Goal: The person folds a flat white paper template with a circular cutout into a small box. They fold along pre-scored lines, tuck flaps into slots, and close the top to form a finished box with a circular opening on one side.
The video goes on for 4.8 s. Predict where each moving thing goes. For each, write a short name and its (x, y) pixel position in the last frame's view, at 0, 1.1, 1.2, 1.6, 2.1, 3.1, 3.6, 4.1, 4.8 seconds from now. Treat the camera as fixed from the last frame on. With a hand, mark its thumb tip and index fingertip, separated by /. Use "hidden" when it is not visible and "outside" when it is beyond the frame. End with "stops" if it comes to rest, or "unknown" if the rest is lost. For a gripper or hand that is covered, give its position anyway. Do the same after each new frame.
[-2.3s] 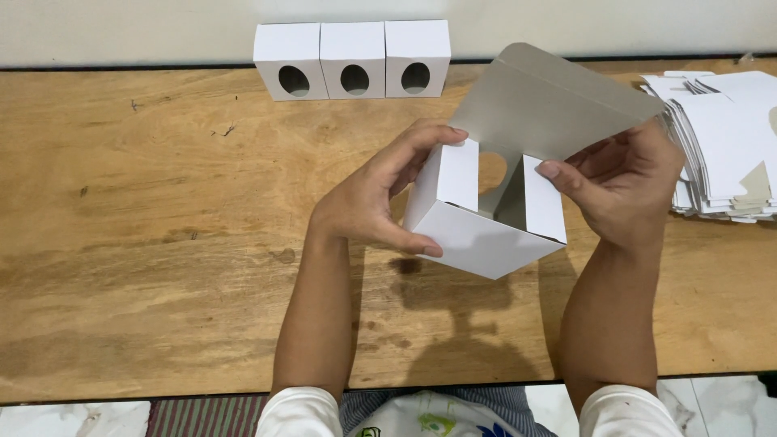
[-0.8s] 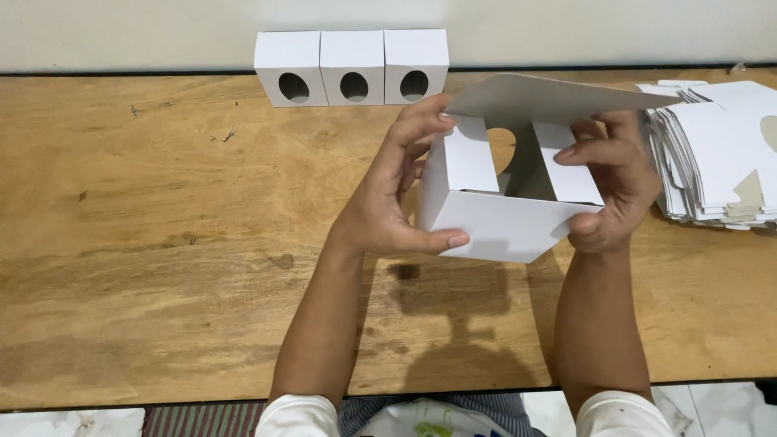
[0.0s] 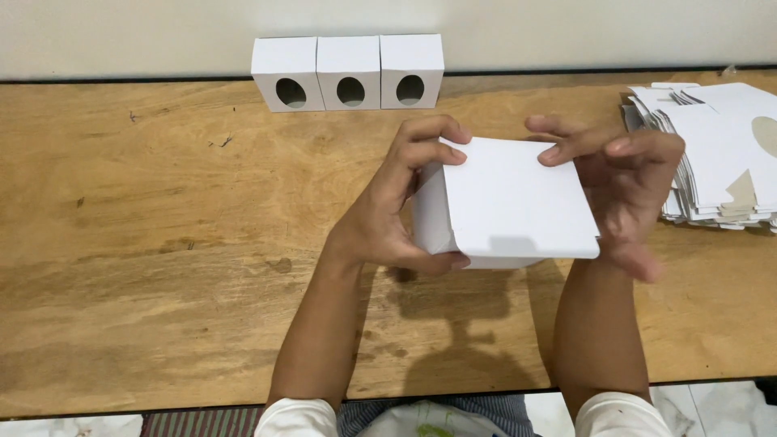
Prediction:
white paper box with oval cutout: (507, 203) (484, 152) (477, 148) (467, 146) (467, 149) (459, 183) (483, 149) (478, 155) (489, 163)
left hand: (468, 263)/(459, 161) (478, 198)/(484, 180) (475, 195)/(480, 181) (470, 192)/(470, 184) (468, 190)/(469, 184) (414, 126)/(436, 138) (469, 201)/(458, 117) (465, 189)/(444, 93) (472, 208)/(447, 91)
right hand: (650, 287)/(614, 154) (517, 188)/(514, 163) (509, 182)/(511, 168) (495, 178)/(502, 173) (520, 181)/(501, 174) (475, 267)/(494, 146) (502, 202)/(510, 128) (516, 177)/(508, 132) (537, 203)/(526, 148)

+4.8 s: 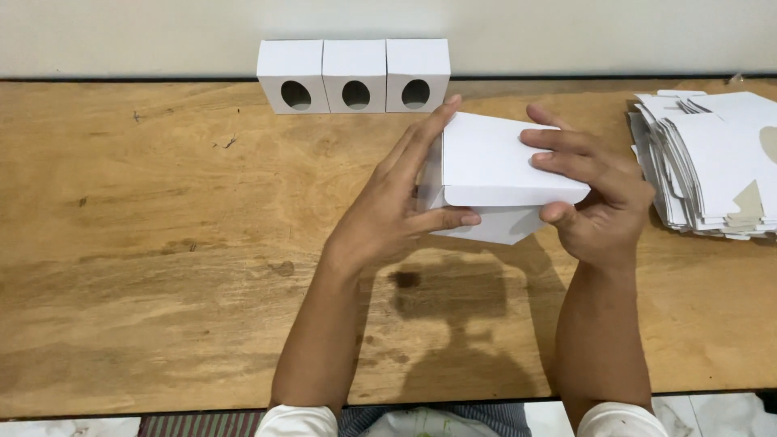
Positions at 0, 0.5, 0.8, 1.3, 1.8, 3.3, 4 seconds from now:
white paper box with oval cutout: (500, 175) (496, 176) (501, 169) (499, 164) (493, 164) (488, 155) (478, 163)
left hand: (481, 220)/(459, 101) (480, 229)/(458, 106) (492, 196)/(464, 103) (484, 198)/(462, 107) (489, 219)/(449, 98) (485, 199)/(488, 184) (476, 184)/(485, 171)
right hand: (549, 217)/(537, 160) (533, 189)/(536, 152) (521, 188)/(519, 162) (505, 192)/(507, 171) (532, 197)/(527, 172) (526, 177)/(526, 171) (521, 169)/(528, 169)

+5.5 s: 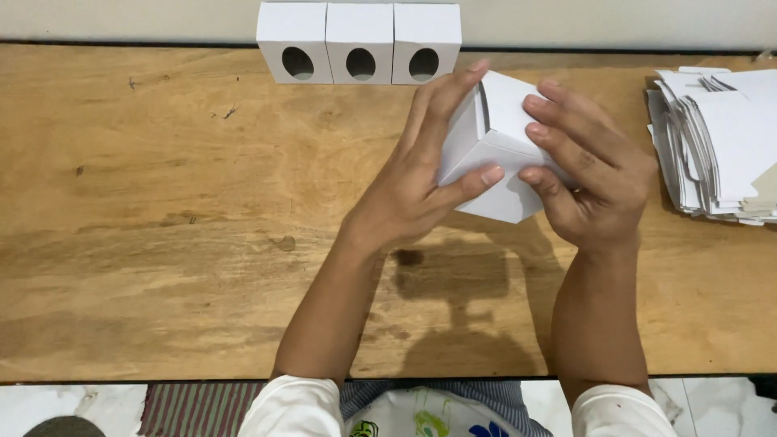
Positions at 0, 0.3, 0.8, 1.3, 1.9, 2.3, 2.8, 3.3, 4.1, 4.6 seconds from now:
white paper box with oval cutout: (501, 146) (501, 150) (499, 142) (504, 140) (481, 118) (491, 115) (497, 109) (491, 82) (519, 107) (464, 133)
left hand: (499, 168)/(482, 69) (487, 155)/(508, 122) (464, 146)/(472, 132) (470, 156)/(481, 138) (448, 136)/(440, 80) (466, 169)/(470, 158) (489, 182)/(479, 114) (428, 136)/(429, 66) (485, 166)/(470, 113) (436, 154)/(429, 120)
right hand: (526, 170)/(534, 127) (515, 177)/(504, 150) (541, 170)/(545, 137) (552, 164)/(554, 114) (521, 207)/(542, 170) (535, 172)/(544, 149) (548, 161)/(550, 145) (479, 184)/(557, 70) (541, 139)/(568, 69) (480, 155)/(480, 104)

